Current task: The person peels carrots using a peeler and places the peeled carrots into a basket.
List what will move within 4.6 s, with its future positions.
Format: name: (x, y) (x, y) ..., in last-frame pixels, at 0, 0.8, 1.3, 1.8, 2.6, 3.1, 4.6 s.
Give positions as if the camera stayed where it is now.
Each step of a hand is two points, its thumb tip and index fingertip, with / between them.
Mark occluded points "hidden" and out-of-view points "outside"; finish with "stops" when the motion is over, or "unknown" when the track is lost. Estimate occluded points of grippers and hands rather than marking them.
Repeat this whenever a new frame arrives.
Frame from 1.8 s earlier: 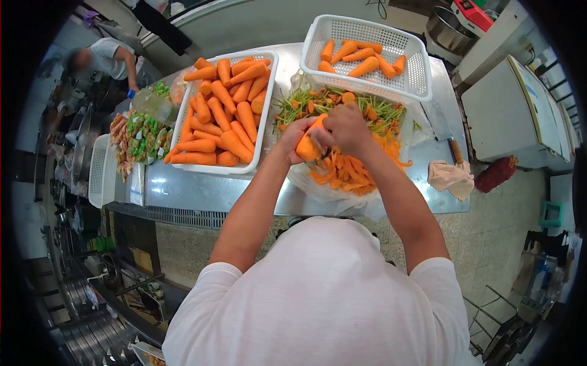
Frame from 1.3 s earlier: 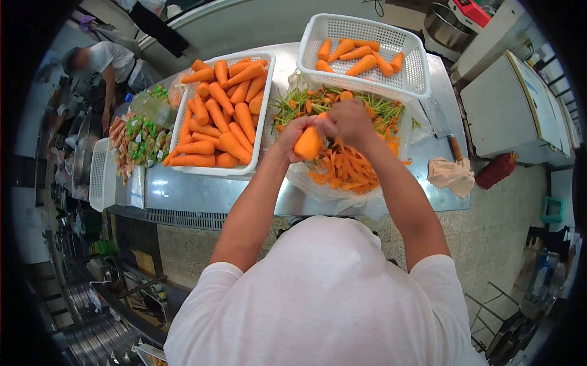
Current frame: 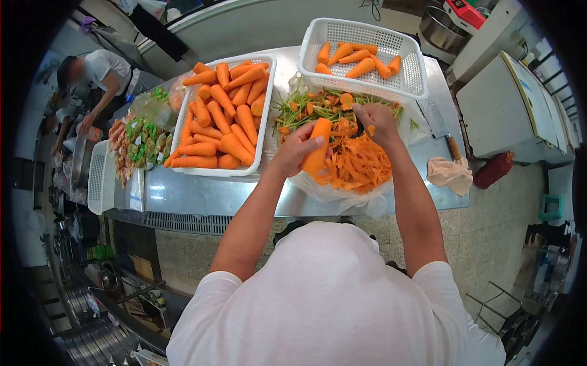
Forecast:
black vegetable peeler: (357, 126) (341, 147) (351, 137) (352, 142) (365, 120) (379, 117) (382, 138)
thick carrot: (317, 146) (316, 161) (322, 159) (320, 157) (307, 144) hidden (348, 69)
left hand: (322, 135)/(326, 123) (329, 155)/(331, 135) (344, 157)/(346, 139) (332, 143)/(339, 129) (314, 129)/(313, 113) (344, 158)/(344, 132) (274, 180)/(275, 154)
right hand: (355, 104)/(369, 124) (332, 125)/(347, 135) (343, 121)/(355, 127) (346, 114)/(359, 124) (360, 106)/(376, 109) (372, 110)/(380, 118) (381, 145)/(382, 132)

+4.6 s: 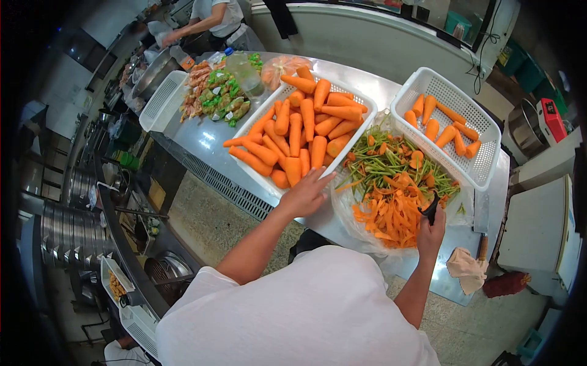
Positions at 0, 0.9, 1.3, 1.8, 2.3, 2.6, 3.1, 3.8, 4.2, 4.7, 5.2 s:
black vegetable peeler: (429, 210) (427, 214) (400, 216) (391, 208) (408, 204) (405, 204) (405, 200) (401, 197) (404, 190) (412, 192) (420, 187)
long tapered carrot: hidden (298, 138) (373, 207) (373, 199) (388, 201) (382, 202) stops
left hand: (321, 195)/(334, 173) (290, 121)/(299, 118) (382, 197)/(383, 188) (382, 198)/(382, 189) (391, 195)/(395, 191) (395, 198)/(391, 194) (390, 188)/(391, 188) (389, 188)/(389, 191) (386, 186)/(387, 192) (384, 177)/(391, 181) (387, 181)/(391, 188)
right hand: (425, 215)/(432, 204) (430, 217)/(429, 215) (408, 203)/(414, 213) (394, 187)/(404, 194) (412, 185)/(417, 195) (412, 182)/(417, 193) (408, 177)/(415, 188) (402, 184)/(409, 193) (405, 179)/(413, 189) (414, 176)/(421, 189) (419, 172)/(427, 187)

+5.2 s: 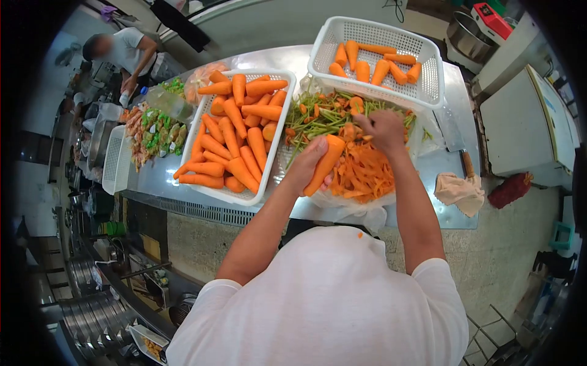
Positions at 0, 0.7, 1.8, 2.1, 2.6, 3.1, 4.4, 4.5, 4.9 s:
black vegetable peeler: (367, 131) (399, 141) (365, 211) (376, 143) (337, 170) (334, 166) (335, 158) (332, 162) (337, 164)
long tapered carrot: (324, 164) (327, 140) (318, 153) (316, 142) (326, 151) (322, 143) stops
left hand: (323, 140)/(333, 144) (326, 123)/(343, 129) (325, 143)/(331, 145) (311, 125)/(323, 131) (322, 130)/(336, 131) (317, 123)/(333, 127) (325, 123)/(338, 125) stops
right hand: (358, 116)/(375, 128) (406, 130)/(396, 143) (366, 224)/(366, 216) (375, 153)/(382, 142) (327, 158)/(347, 150) (324, 152)/(346, 148) (331, 137)/(352, 136) (324, 145)/(343, 141) (327, 150)/(347, 148)

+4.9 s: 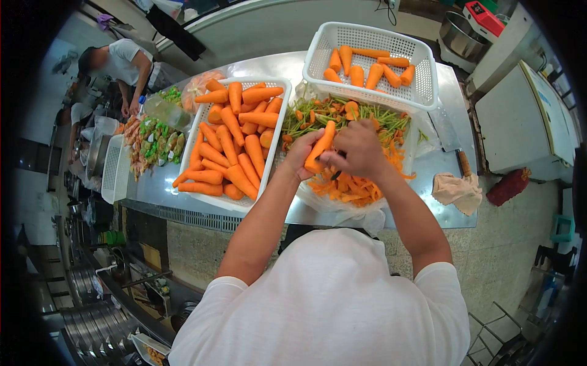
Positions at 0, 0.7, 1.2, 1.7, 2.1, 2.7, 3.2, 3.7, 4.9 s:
black vegetable peeler: (334, 168) (364, 127) (364, 126) (362, 125) (336, 150) (365, 156) (393, 153) (380, 147) (373, 113)
long tapered carrot: (321, 147) (322, 156) (322, 157) (321, 157) (327, 141) (338, 126) (335, 121) (313, 126) (323, 152)
left hand: (320, 126)/(333, 131) (324, 138)/(337, 141) (323, 140)/(339, 146) (322, 140)/(337, 146) (318, 138)/(329, 141) (316, 124)/(314, 123) (342, 116)/(332, 102) (302, 117)/(316, 109) (322, 137)/(337, 140)
right hand: (324, 155)/(344, 152) (352, 119)/(370, 122) (352, 121)/(370, 124) (350, 119)/(368, 124) (330, 142)/(348, 138) (358, 139)/(370, 149) (391, 155)/(395, 154) (382, 150)/(382, 151) (355, 105)/(375, 111)

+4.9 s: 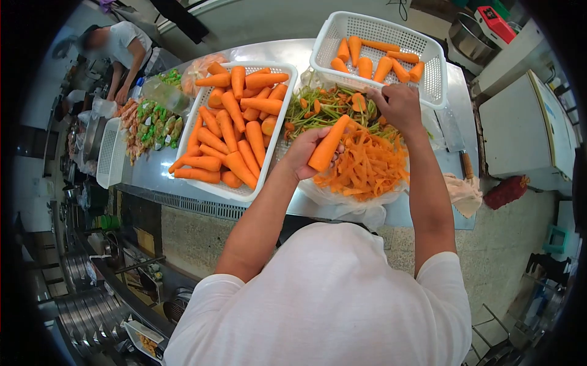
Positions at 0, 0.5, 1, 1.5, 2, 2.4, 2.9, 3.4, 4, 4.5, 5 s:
black vegetable peeler: (382, 107) (384, 108) (331, 160) (330, 169) (383, 119) (399, 135) (395, 149) (350, 133) (357, 130) (357, 131) (346, 136)
long tapered carrot: (328, 144) (327, 138) (327, 136) (321, 138) (315, 142) (354, 71) (375, 57) stops
tapered carrot: (262, 105) (262, 105) (262, 105) (262, 105) (262, 105) (262, 105) (263, 106) (311, 144) (322, 157) stops
left hand: (328, 128)/(343, 132) (324, 123)/(338, 122) (323, 118)/(340, 121) (318, 119)/(332, 115) (314, 131)/(326, 122) (329, 60)/(335, 59) (268, 117)/(267, 100) (310, 125)/(318, 127) (322, 132)/(332, 139) stops
right hand: (365, 98)/(384, 106) (367, 95)/(386, 108) (323, 144)/(343, 137) (314, 152)/(337, 147) (377, 113)/(393, 124) (390, 141)/(397, 138) (389, 158)/(392, 148) (362, 139)/(356, 120) (364, 137)/(361, 123) (367, 136)/(364, 124) (358, 138)/(353, 129)

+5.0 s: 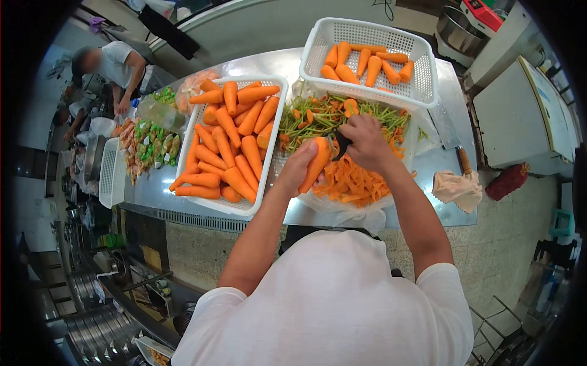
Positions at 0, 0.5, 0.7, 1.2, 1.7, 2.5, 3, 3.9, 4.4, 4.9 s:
black vegetable peeler: (339, 145) (343, 138) (350, 130) (350, 127) (345, 136) (346, 136) (334, 153) (374, 132) (354, 125) (352, 125)
tapered carrot: (315, 164) (316, 163) (316, 165) (317, 161) (319, 159) (311, 163) (315, 168) (299, 133) (325, 155) (321, 155)
left hand: (313, 140)/(324, 145) (310, 138)/(322, 143) (311, 140)/(323, 143) (311, 135)/(328, 150) (314, 133)/(330, 149) (306, 135)/(326, 148) (314, 137)/(332, 155) (282, 113)/(303, 115) (323, 131)/(337, 139) (320, 133)/(332, 139)
right hand: (352, 145)/(345, 136) (352, 140)/(344, 128) (359, 132)/(354, 124) (359, 128)/(352, 120) (353, 133)/(348, 124) (359, 136)/(352, 126) (352, 147)/(343, 138) (376, 125)/(380, 129) (340, 119)/(358, 118) (338, 118)/(358, 119)

